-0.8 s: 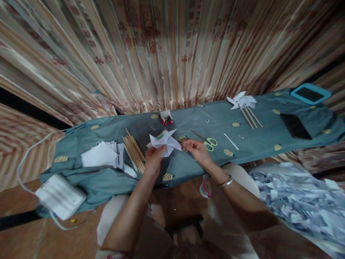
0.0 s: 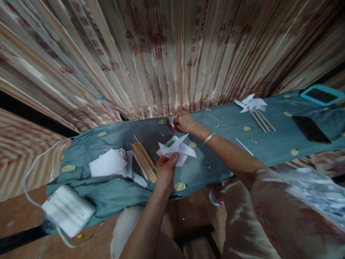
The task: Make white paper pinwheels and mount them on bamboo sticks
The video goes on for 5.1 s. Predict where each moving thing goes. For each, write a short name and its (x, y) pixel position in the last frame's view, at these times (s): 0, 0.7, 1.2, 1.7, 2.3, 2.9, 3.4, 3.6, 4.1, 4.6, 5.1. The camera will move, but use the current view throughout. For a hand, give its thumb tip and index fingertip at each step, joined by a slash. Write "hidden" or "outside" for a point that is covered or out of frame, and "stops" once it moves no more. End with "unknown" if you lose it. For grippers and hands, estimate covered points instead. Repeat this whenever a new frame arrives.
white paper pinwheel: (177, 150) (180, 152) (179, 151) (173, 147) (178, 149) (183, 152) stops
metal thumbtack: hidden hidden hidden hidden (193, 149) (186, 156) stops
left hand: (180, 153)/(176, 154) (183, 155)/(180, 153) (182, 153)/(178, 152) (176, 150)/(172, 149) (180, 151)/(177, 151) (187, 154)/(184, 152) (189, 156)/(186, 156) stops
right hand: (177, 125)/(175, 125) (176, 124)/(174, 125) (178, 122)/(175, 124) (194, 157)/(192, 157) (195, 155)/(193, 158) (189, 159)/(189, 160) stops

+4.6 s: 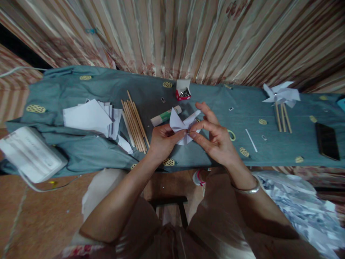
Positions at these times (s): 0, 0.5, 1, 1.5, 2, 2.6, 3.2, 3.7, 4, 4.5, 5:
left hand: (190, 131)/(186, 131) (190, 131)/(186, 130) (193, 132)/(187, 129) (188, 126)/(182, 124) (191, 131)/(185, 130) (189, 128)/(186, 127) (187, 127)/(183, 127) (186, 126)/(182, 128) stops
right hand: (189, 134)/(190, 136) (188, 134)/(189, 135) (189, 133)/(189, 134) (199, 124)/(201, 111) (188, 131)/(186, 128) (185, 128)/(187, 128) (187, 125)/(186, 127) (186, 126)/(186, 127) (185, 127)/(186, 127) stops

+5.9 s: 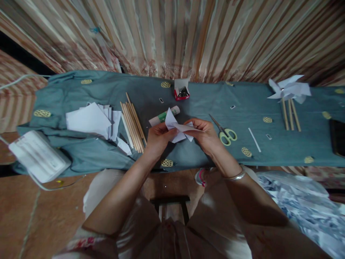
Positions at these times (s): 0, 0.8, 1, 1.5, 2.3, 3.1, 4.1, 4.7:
white paper pinwheel: (180, 129) (181, 130) (181, 130) (180, 129) (179, 129) (177, 127) (186, 119) (186, 120)
metal thumbtack: hidden (181, 130) (182, 130) (180, 130) (180, 129) (178, 128) (187, 119) (186, 120)
left hand: (183, 130)/(178, 127) (185, 131)/(180, 129) (184, 130)/(180, 131) (182, 127)/(179, 128) (183, 127)/(177, 129) (182, 129)/(177, 127) (129, 114)/(132, 114) (138, 116)/(136, 118)
right hand: (179, 132)/(183, 129) (179, 130)/(182, 132) (179, 131)/(182, 133) (178, 135)/(177, 131) (178, 132)/(178, 129) (177, 131)/(176, 128) (188, 120)/(187, 120) (186, 121)/(186, 120)

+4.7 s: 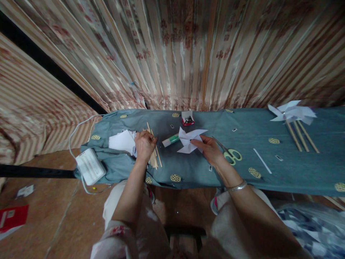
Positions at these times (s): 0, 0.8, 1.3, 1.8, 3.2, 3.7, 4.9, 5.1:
white paper pinwheel: (190, 141) (191, 140) (187, 149) (189, 149) (190, 149) (192, 149) (184, 154) (183, 163)
metal thumbtack: (190, 141) (191, 140) (188, 149) hidden hidden hidden (184, 154) hidden
bamboo stick: (156, 148) (157, 146) (173, 149) (184, 157) (184, 159) (185, 159) (181, 187) (184, 198)
left hand: (155, 138)/(154, 140) (154, 136)/(155, 138) (179, 144)/(177, 143) (190, 156)/(187, 154) (190, 157)/(188, 160) (190, 156)/(187, 160) (188, 172)/(186, 173) (189, 181)/(185, 181)
right hand: (190, 142)/(190, 141) (191, 141)/(191, 140) (188, 152)/(187, 149) (194, 150)/(192, 149) (194, 149)/(192, 148) (196, 148)/(193, 147) (183, 156)/(184, 153) (183, 165)/(184, 163)

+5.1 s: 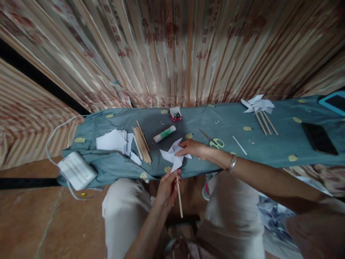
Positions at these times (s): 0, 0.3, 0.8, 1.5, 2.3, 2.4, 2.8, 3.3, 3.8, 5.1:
white paper pinwheel: (175, 155) (176, 160) (177, 161) (177, 161) (175, 156) (174, 150) (172, 123) (175, 118) (177, 117) (181, 121)
metal thumbtack: hidden hidden hidden hidden (175, 156) (175, 150) (172, 123) (175, 118) (177, 117) (181, 121)
bamboo stick: (178, 186) (181, 189) (183, 190) (184, 188) (181, 186) (181, 181) (176, 149) (176, 141) (177, 139) (180, 143)
left hand: (182, 170)/(178, 170) (184, 175)/(180, 173) (184, 176)/(181, 175) (185, 176)/(182, 175) (181, 171)/(179, 170) (181, 167)/(179, 166) (176, 139)/(175, 139) (178, 132)/(175, 133) (180, 137)/(178, 138) (183, 140)/(180, 141)
right hand: (175, 157)/(176, 155) (177, 162)/(182, 159) stops

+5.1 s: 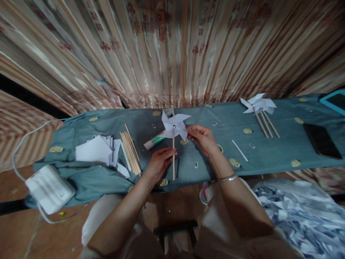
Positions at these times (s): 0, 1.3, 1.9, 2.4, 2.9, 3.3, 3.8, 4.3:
white paper pinwheel: (175, 126) (175, 127) (175, 127) (177, 128) (184, 131) (180, 129) (176, 127) (175, 126)
metal thumbtack: (175, 126) (175, 127) (175, 127) (177, 128) (184, 131) (180, 129) (176, 127) (175, 126)
left hand: (177, 149)/(174, 150) (178, 150)/(175, 150) (177, 151)/(175, 150) (179, 152)/(177, 151) (182, 156)/(180, 155) (180, 154)/(179, 153) (178, 151)/(176, 151) (178, 150)/(175, 150)
right hand: (186, 129)/(186, 131) (184, 132)/(185, 136) (182, 133)/(182, 137) (195, 120)/(187, 126) (207, 115)/(196, 117) (206, 116)/(194, 119) (204, 118)/(193, 122) (202, 119)/(194, 124)

